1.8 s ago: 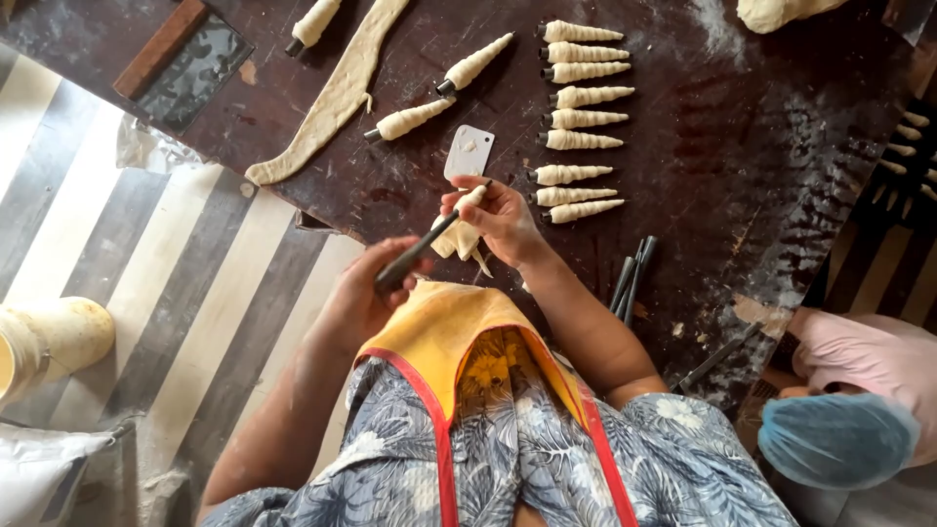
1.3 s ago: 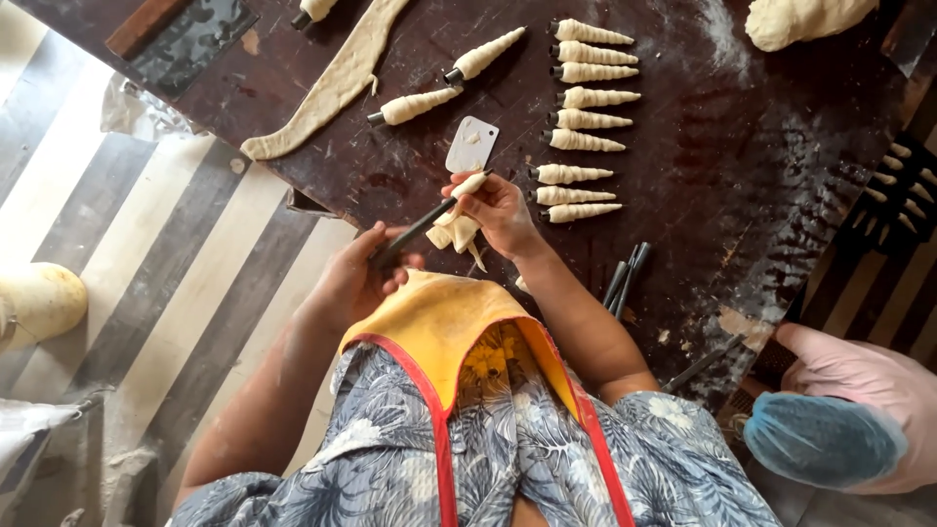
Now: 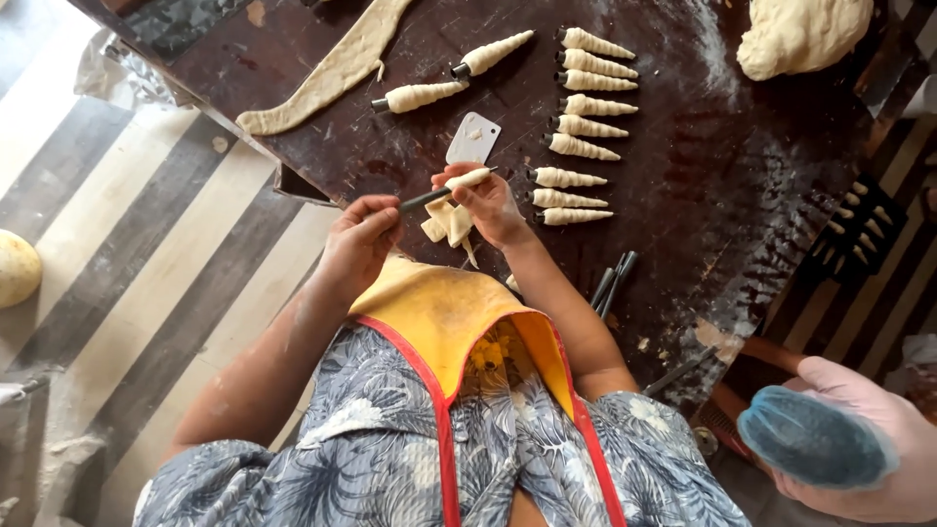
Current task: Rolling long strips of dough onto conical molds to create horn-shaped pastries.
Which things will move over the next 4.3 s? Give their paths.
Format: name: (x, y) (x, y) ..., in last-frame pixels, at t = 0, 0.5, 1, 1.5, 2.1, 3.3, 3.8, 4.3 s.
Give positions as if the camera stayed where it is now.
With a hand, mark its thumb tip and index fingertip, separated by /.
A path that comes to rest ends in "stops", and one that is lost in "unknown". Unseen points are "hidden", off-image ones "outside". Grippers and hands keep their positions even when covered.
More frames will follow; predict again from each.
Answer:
dough-wrapped conical mold: (439, 192) (434, 199) (431, 195) (444, 196) (452, 202) (463, 149) (457, 127) (478, 118)
left hand: (385, 207)/(394, 202) (379, 210)/(394, 209) (379, 206)/(389, 205) (392, 207)/(402, 203) (401, 204)/(409, 203) (412, 162)/(415, 162) (395, 125)/(396, 121) (414, 100)/(413, 102)
right hand: (459, 190)/(450, 171) (451, 199)/(441, 179) (446, 196)/(436, 175) (444, 208)/(436, 187) (453, 209)/(445, 187) (453, 167)/(449, 148) (429, 142)/(431, 118) (439, 131)/(450, 109)

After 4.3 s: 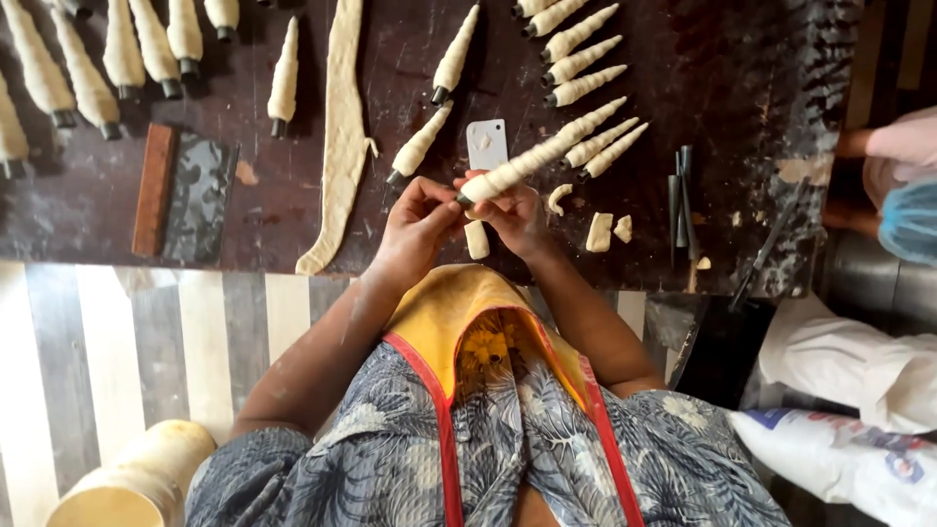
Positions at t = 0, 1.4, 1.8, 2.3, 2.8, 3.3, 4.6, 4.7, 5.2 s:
dough-wrapped conical mold: (509, 173) (553, 172) (556, 178) (547, 173) (551, 172) (532, 158) outside outside outside
left hand: (448, 197)/(447, 198) (487, 202)/(480, 197) (486, 204)/(481, 197) (484, 210)/(477, 207) (494, 216)/(476, 198) (489, 169)/(479, 156) outside outside (481, 228)/(487, 217)
right hand: (481, 204)/(475, 175) (506, 205)/(501, 181) (507, 209)/(503, 178) (501, 216)/(495, 196) (499, 213)/(495, 199) (460, 209)/(459, 202) (593, 170)/(601, 159) (620, 186)/(630, 177) (686, 223)/(700, 213)

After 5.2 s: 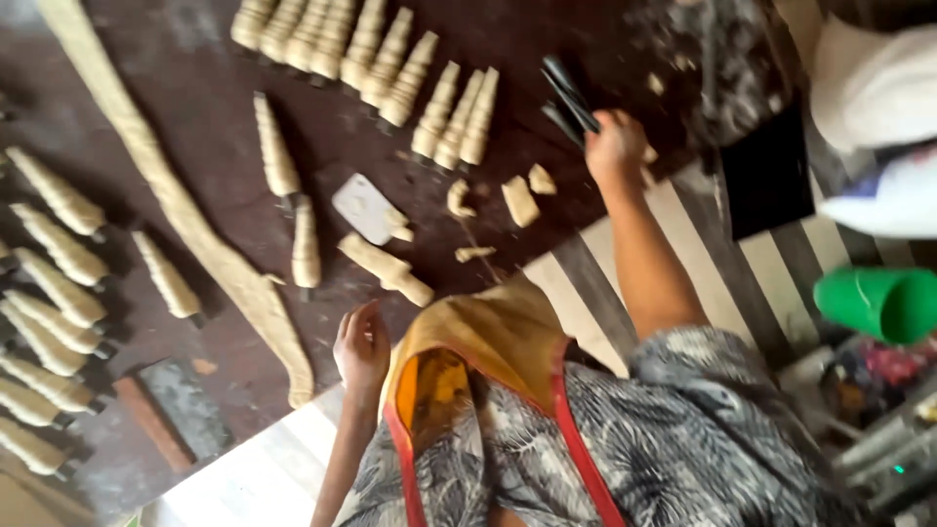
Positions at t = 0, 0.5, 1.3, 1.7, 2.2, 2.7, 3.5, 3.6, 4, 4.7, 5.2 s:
dark metal conical mold: (574, 100) (563, 157) (368, 335) (275, 304) (313, 317) (290, 263) (313, 264) (328, 292) (361, 313) (362, 333) (371, 329)
flat dough strip: (376, 261) (376, 261) (376, 261) (376, 261) (376, 263) (366, 282) (391, 303) (391, 292) (402, 294) (394, 306) (396, 289)
left hand: (376, 311)/(375, 299) (490, 267)/(481, 248) (360, 325)/(352, 309) (313, 331)/(304, 316) (338, 329)/(337, 325) (324, 276)/(330, 274) (337, 299)/(347, 292) (332, 315)/(340, 294) (348, 339)/(347, 313) (344, 352)/(363, 334) (359, 351)/(372, 331)
right hand: (591, 135)/(597, 118) (554, 186)/(552, 181) (417, 296)/(412, 279) (417, 281)/(417, 273) (376, 260)/(375, 244) (384, 320)/(370, 264) (381, 295)/(372, 293) (387, 284)/(376, 282) (394, 291)/(380, 284) (384, 279)/(366, 274) (385, 296)/(366, 272)

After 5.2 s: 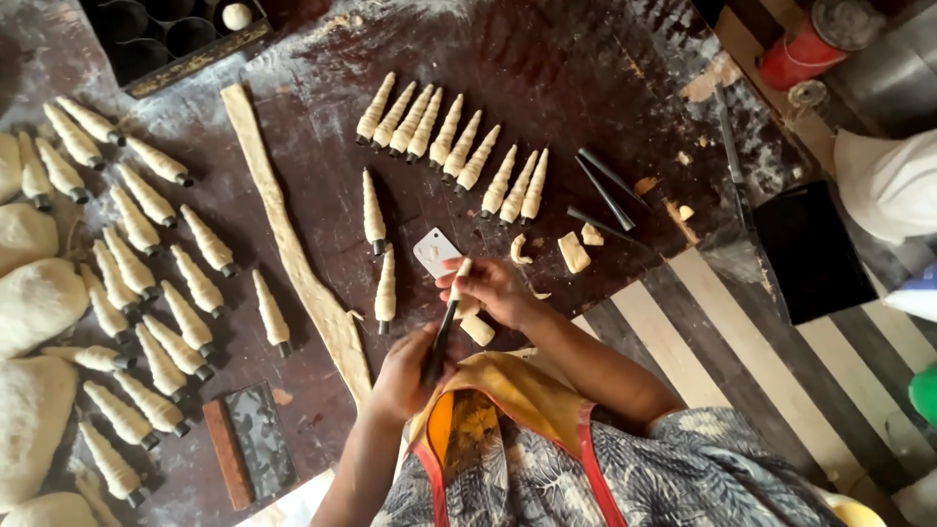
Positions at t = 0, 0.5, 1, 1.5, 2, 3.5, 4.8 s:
dark metal conical mold: (447, 318) (458, 300) (455, 291) (445, 298) (446, 296) (455, 279) (481, 271)
flat dough strip: (466, 296) (468, 275) (463, 274) (455, 271) (456, 282) (461, 266) (481, 265)
left hand: (435, 335)/(445, 325) (441, 328)/(442, 323) (432, 319)/(432, 318) (422, 322)/(432, 320) (439, 327)/(429, 319) (437, 313)/(436, 314) (486, 315)/(468, 294)
right hand: (461, 283)/(446, 269) (466, 282)/(451, 263) (458, 290)/(445, 276) (454, 297)/(443, 287) (451, 305)/(441, 301) (457, 298)/(446, 291) (545, 259)/(548, 253)

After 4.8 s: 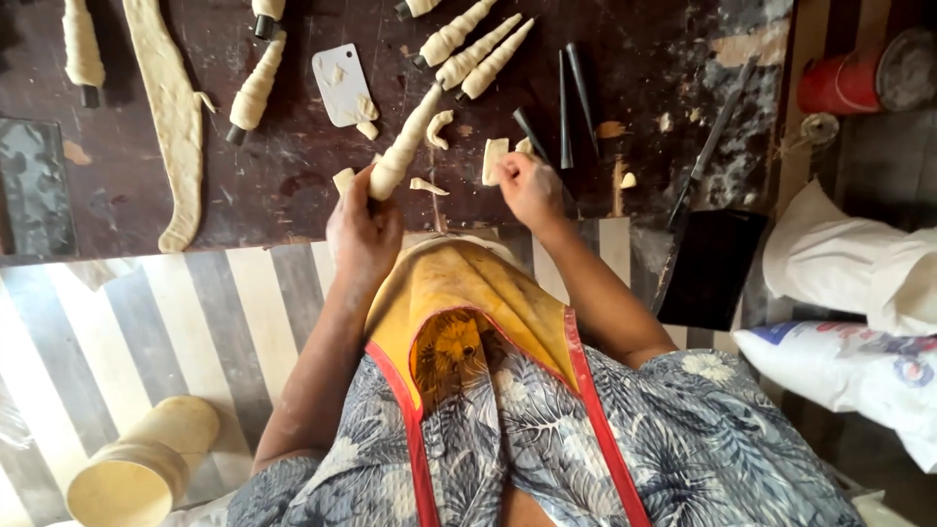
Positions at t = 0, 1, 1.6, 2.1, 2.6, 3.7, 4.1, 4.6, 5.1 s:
dark metal conical mold: (403, 146) (407, 134) (426, 143) (435, 146) (448, 151) (279, 150) (226, 142) (224, 121) (241, 143)
flat dough strip: (408, 138) (412, 122) (431, 133) (441, 136) (458, 141) (284, 136) (232, 130) (227, 109) (249, 134)
short folded dough piece: (495, 161) (468, 181) (439, 205) (425, 215) (412, 218) (222, 231) (94, 228) (96, 212) (107, 221)
left hand: (386, 202)/(374, 167) (414, 179)/(404, 169) (429, 187)/(418, 171) (430, 195)/(420, 181) (425, 205)/(414, 180) (257, 216)/(222, 179) (184, 198)/(190, 200) (188, 187)/(186, 178) (187, 196)/(171, 190)
right hand: (492, 166)/(500, 161) (476, 169)/(479, 159) (441, 183)/(437, 174) (443, 183)/(431, 168) (432, 211)/(403, 156) (294, 192)/(288, 189) (227, 186)/(210, 174) (224, 172)/(213, 155) (224, 179)/(218, 163)

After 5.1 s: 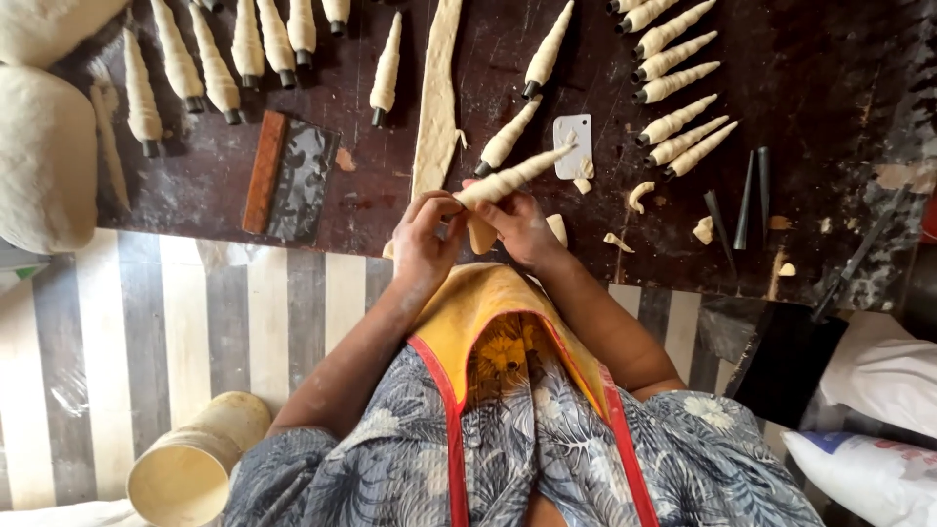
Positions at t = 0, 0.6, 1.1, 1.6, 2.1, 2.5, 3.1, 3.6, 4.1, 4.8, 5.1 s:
dark metal conical mold: (511, 179) (504, 169) (503, 164) (502, 174) (506, 164) (504, 168) (515, 171) (492, 183) (504, 142) (602, 189) (626, 197)
flat dough strip: (521, 173) (513, 158) (513, 152) (514, 161) (517, 152) (516, 156) (527, 159) (501, 171) (513, 133) (609, 182) (632, 192)
short folded dough piece: (480, 228) (480, 201) (478, 199) (471, 203) (475, 195) (474, 200) (483, 206) (477, 205) (486, 159) (586, 204) (611, 212)
left hand: (459, 214)/(450, 207) (457, 216)/(454, 212) (455, 210)/(455, 212) (447, 212)/(447, 212) (455, 211)/(453, 209) (462, 224)/(449, 216) (476, 229)/(458, 218) (498, 215)/(481, 197) (501, 192)/(485, 178) (601, 221)/(592, 202) (638, 226)/(628, 198)
right hand: (479, 205)/(467, 190) (483, 207)/(470, 186) (487, 208)/(474, 189) (477, 217)/(465, 199) (478, 210)/(471, 202) (472, 219)/(463, 207) (484, 230)/(475, 217) (475, 247)/(480, 231) (510, 254)/(504, 252) (575, 234)/(566, 222) (596, 235)/(587, 228)

